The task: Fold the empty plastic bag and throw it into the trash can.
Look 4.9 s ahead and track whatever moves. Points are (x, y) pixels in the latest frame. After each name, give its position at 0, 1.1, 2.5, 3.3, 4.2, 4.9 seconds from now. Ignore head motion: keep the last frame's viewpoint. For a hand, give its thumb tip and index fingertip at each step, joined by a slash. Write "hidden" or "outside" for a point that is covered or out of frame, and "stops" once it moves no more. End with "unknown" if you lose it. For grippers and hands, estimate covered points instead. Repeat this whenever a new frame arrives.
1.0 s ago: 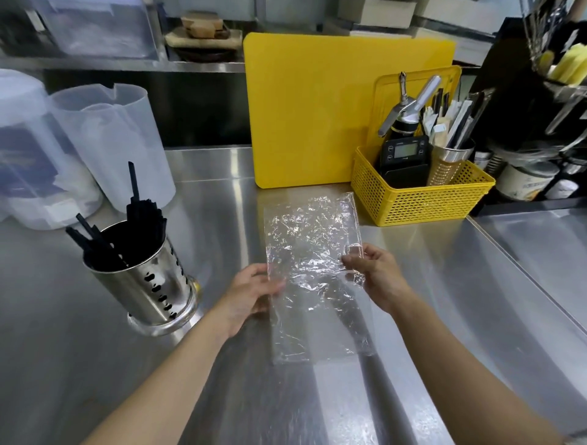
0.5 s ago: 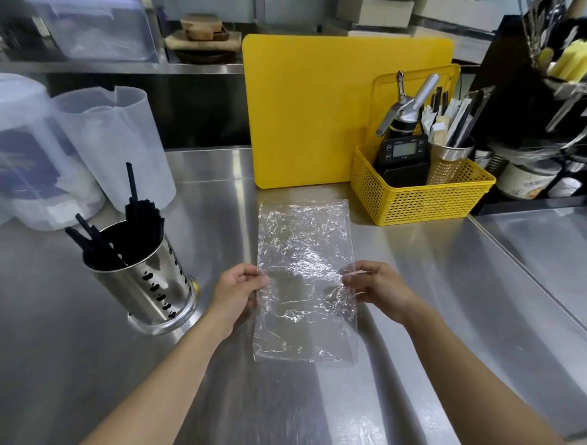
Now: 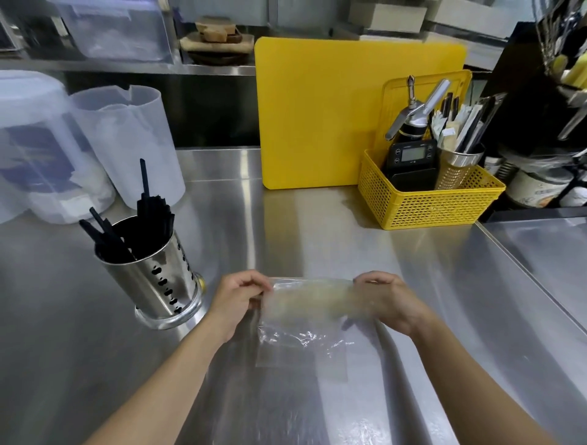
clear plastic bag: (308, 314) (304, 299) (303, 319) (303, 322) (524, 420) outside
left hand: (261, 292)/(271, 290) (275, 302)/(271, 303) (273, 319)/(264, 305) (267, 319)/(265, 329) (465, 397)/(459, 406) outside
right hand: (358, 293)/(354, 286) (333, 299)/(328, 285) (344, 305)/(327, 290) (341, 321)/(345, 313) outside outside

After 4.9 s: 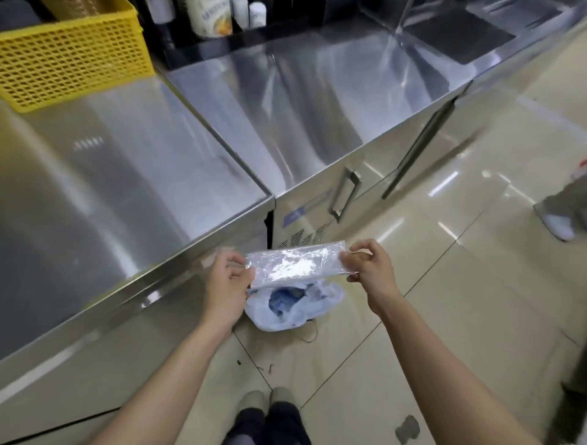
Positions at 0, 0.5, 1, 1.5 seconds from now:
clear plastic bag: (296, 263) (297, 292) (292, 297) hidden
left hand: (253, 267)/(247, 263) (279, 299)/(275, 292) (281, 302)/(282, 297) (283, 309)/(283, 297)
right hand: (341, 257)/(349, 252) (320, 293)/(323, 285) (307, 295)/(304, 294) (302, 296)/(303, 292)

